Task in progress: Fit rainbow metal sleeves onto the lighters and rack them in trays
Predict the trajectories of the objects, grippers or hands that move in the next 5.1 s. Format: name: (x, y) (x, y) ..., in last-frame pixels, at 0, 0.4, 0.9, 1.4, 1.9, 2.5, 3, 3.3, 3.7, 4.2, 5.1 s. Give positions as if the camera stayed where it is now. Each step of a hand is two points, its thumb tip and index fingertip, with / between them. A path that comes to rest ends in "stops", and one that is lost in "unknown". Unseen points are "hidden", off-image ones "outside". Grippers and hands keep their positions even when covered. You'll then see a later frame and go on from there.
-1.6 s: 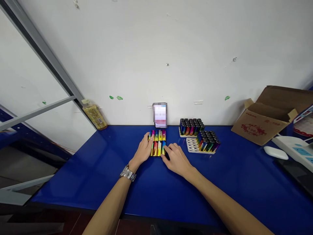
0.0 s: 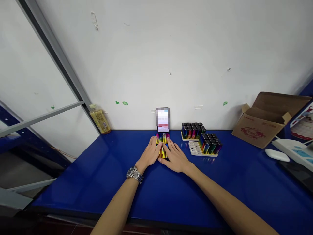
red-to-gold lighter: hidden hidden hidden hidden hidden hidden hidden hidden (188, 146) (192, 151) (202, 161)
silver-to-gold lighter: hidden hidden hidden hidden hidden hidden hidden hidden hidden (194, 154) (159, 158)
left hand: (160, 142)/(158, 136) (159, 141)/(158, 136) (157, 139)/(155, 136) (158, 134)/(158, 134) (197, 144)/(193, 130) (196, 140)/(193, 134) (199, 146)/(193, 136) (197, 137)/(195, 132) (195, 140)/(193, 134) (192, 140)/(195, 139) (170, 141)/(165, 142)

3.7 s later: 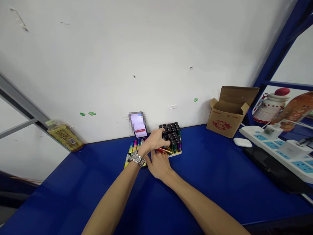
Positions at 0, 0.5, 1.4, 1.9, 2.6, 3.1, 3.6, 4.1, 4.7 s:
red-to-gold lighter: (164, 151) (169, 155) (178, 163) stops
blue-to-yellow lighter: hidden hidden (137, 155) (133, 155) (120, 193) (106, 210) (108, 194) (102, 194) (102, 194)
blue-to-yellow lighter: hidden hidden (141, 160) (137, 162) (113, 183) (113, 184) (111, 183) (112, 186) (136, 182)
silver-to-gold lighter: hidden (169, 158) (131, 172) (127, 175) (99, 200) (99, 200) (95, 201) (94, 206) (98, 197)
left hand: (170, 143)/(168, 137) (167, 144)/(170, 142) (141, 151)/(138, 151) (136, 154)/(136, 152) (116, 169)/(114, 171) (116, 169)/(114, 171) (113, 169)/(112, 171) (114, 177)/(118, 171) (113, 167)/(113, 170)
right hand: (146, 155)/(150, 147) (148, 157)/(148, 149) (152, 150)/(147, 148) (145, 154)/(142, 155) (134, 186)/(137, 194) (122, 213)/(126, 196) (119, 199)/(122, 187) (116, 194)/(119, 199) (137, 185)/(139, 190)

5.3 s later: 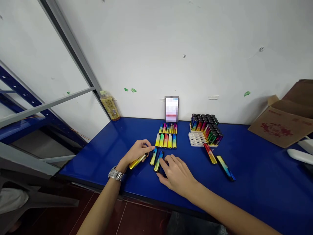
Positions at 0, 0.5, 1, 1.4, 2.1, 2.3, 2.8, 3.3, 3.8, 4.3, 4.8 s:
silver-to-gold lighter: (138, 161) (139, 163) (139, 162) (157, 161) (165, 184) (169, 177) (168, 164) (170, 163) (164, 158) stops
left hand: (157, 147)/(151, 149) (158, 151)/(151, 155) (156, 145)/(152, 152) (160, 135)/(159, 144) (159, 138)/(159, 146) (154, 136)/(155, 142) (154, 149)/(153, 147) (159, 165)/(157, 149) (157, 165)/(158, 153) stops
right hand: (159, 171)/(160, 162) (161, 165)/(159, 156) (159, 166)/(159, 157) (159, 163)/(159, 168) (164, 167)/(163, 168) (168, 161)/(167, 165) (172, 176)/(164, 164) (172, 162)/(169, 153) (166, 168)/(162, 158) (164, 167)/(162, 158) (174, 156)/(177, 155)

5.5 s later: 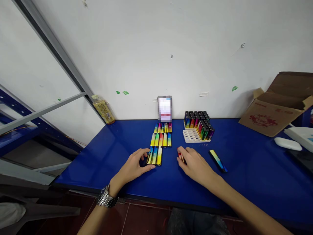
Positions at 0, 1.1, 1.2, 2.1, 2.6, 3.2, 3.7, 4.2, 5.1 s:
blue-to-yellow lighter: (218, 161) (218, 161) (214, 160) (182, 156) (179, 160) (178, 159) (169, 157) (169, 155) (168, 154)
red-to-gold lighter: (182, 157) (164, 155) stops
left hand: (154, 165)/(152, 151) (154, 163)/(152, 150) (154, 163)/(152, 150) (154, 164)/(152, 150) (154, 163)/(152, 150) (154, 163)/(152, 149) (154, 163)/(152, 149) (154, 163)/(152, 149) (205, 135)/(202, 135)
right hand: (181, 157)/(180, 157) (175, 157)/(175, 150) (193, 153)/(194, 146) (183, 158)/(183, 158) (180, 164)/(181, 163) (178, 164)/(175, 153) (170, 173)/(168, 160) (170, 164)/(168, 157) (208, 137)/(207, 120)

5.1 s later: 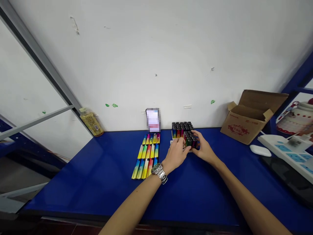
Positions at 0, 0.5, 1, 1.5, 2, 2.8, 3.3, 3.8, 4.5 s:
red-to-gold lighter: hidden hidden hidden hidden hidden (166, 183) (145, 198) (145, 197) (136, 195)
green-to-gold lighter: hidden hidden hidden (183, 142) (173, 140) (145, 187) (123, 199) (129, 191) (132, 190)
green-to-gold lighter: hidden hidden hidden hidden (171, 140) (140, 174) (121, 188) (120, 196) (125, 198)
left hand: (189, 146)/(186, 146) (183, 136)/(181, 136) (189, 140)/(187, 141) (188, 140)/(186, 140) (183, 136)/(179, 140) (153, 173)/(149, 173) (134, 186)/(124, 194) (128, 191)/(123, 196) (130, 194)/(128, 199)
right hand: (193, 147)/(192, 131) (193, 149)/(191, 132) (192, 149)/(191, 132) (193, 149)/(191, 132) (192, 148)/(192, 131) (166, 187)/(162, 185) (142, 199)/(143, 196) (145, 213)/(141, 193) (135, 211)/(133, 194)

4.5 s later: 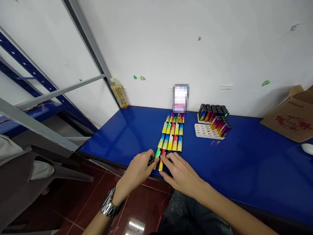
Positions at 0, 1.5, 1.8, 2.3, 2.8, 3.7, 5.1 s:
green-to-gold lighter: (151, 161) (168, 163) (169, 162) (167, 160) (165, 163) (165, 163) hidden
magenta-to-gold lighter: hidden hidden hidden hidden hidden (212, 115) (184, 164)
gold metallic lighter: hidden hidden hidden hidden hidden (217, 122) (200, 160)
left hand: (157, 158)/(154, 161) (163, 149)/(162, 142) (162, 148)/(163, 142) (163, 148)/(163, 142) (186, 132)/(187, 131) (217, 113)/(214, 110) (189, 158)/(186, 157)
right hand: (161, 171)/(158, 159) (171, 158)/(175, 169) (168, 171)/(167, 160) (163, 170)/(165, 159) (226, 123)/(228, 119) (221, 126)/(229, 116) (199, 160)/(198, 155)

